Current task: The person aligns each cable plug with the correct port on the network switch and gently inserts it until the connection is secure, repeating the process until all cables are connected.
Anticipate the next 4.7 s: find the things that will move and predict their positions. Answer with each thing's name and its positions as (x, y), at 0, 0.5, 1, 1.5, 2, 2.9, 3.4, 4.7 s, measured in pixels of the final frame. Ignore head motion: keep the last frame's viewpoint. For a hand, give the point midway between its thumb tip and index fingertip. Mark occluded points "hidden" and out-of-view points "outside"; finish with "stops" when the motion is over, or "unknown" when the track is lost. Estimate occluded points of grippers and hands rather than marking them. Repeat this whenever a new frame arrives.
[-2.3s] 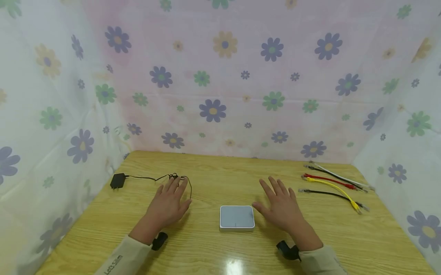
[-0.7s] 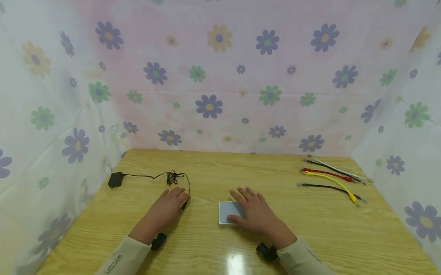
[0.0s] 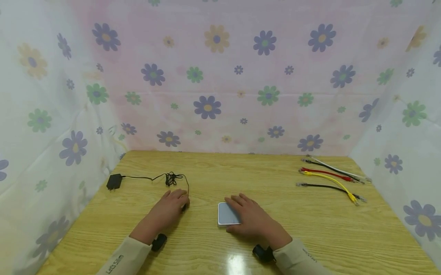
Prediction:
black power adapter with cord: (155, 178) (153, 178) (150, 181) (149, 187) (149, 190) stops
left hand: (182, 207) (188, 209) (197, 208) (202, 211) (206, 212) (210, 212) (210, 212) (212, 215)

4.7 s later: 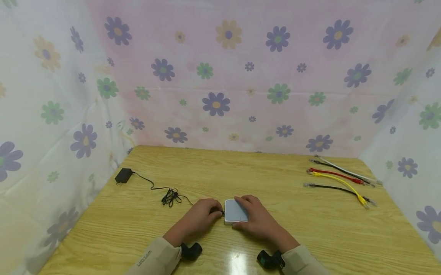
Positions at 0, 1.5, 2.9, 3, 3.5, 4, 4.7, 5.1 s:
white network switch: (237, 212) (236, 212) (235, 215) (233, 215) (228, 211) (225, 208) (221, 206) (221, 206)
black power adapter with cord: (159, 188) (160, 189) (174, 179) stops
left hand: (218, 213) (220, 213) (230, 215) (230, 215) (229, 210) (225, 207) (222, 205) (221, 205)
right hand: (228, 210) (232, 205) (236, 204) (234, 204) (228, 200) (228, 196) (252, 191) (267, 188)

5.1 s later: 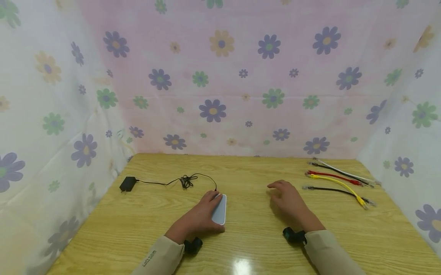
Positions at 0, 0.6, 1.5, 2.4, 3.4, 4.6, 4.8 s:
black ethernet cable: (339, 190) (339, 190) (339, 190) (347, 192) (343, 179) (297, 176) (293, 180)
right hand: (265, 191) (286, 186) (304, 187) (308, 178) (336, 156) (283, 174) (278, 178)

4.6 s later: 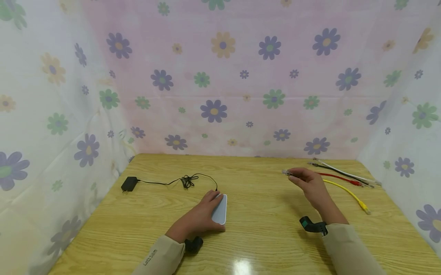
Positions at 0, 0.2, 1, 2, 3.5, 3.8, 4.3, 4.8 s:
black ethernet cable: (298, 176) (293, 180) (280, 192) (274, 200) (266, 208) stops
right hand: (284, 174) (279, 178) (259, 192) (247, 204) (233, 217) (232, 217) stops

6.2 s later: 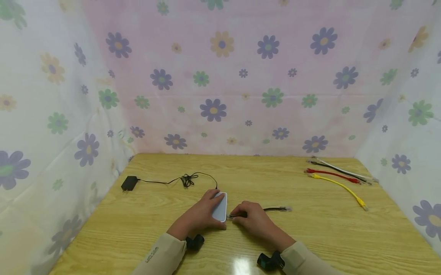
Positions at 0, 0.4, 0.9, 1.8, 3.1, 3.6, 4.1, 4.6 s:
black ethernet cable: (262, 209) (267, 215) (239, 217) (264, 217) stops
right hand: (227, 218) (228, 217) (234, 214) (260, 194) (293, 179) (301, 176) (310, 177) (312, 178)

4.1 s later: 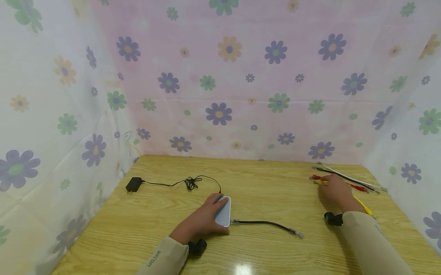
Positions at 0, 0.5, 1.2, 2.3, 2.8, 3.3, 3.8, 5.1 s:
yellow ethernet cable: (354, 196) (354, 198) (351, 202) (293, 181) (284, 185) (276, 188) (267, 191) (249, 204)
right hand: (316, 184) (318, 184) (309, 185) (287, 182) (278, 185) (271, 188) (264, 191) (246, 205)

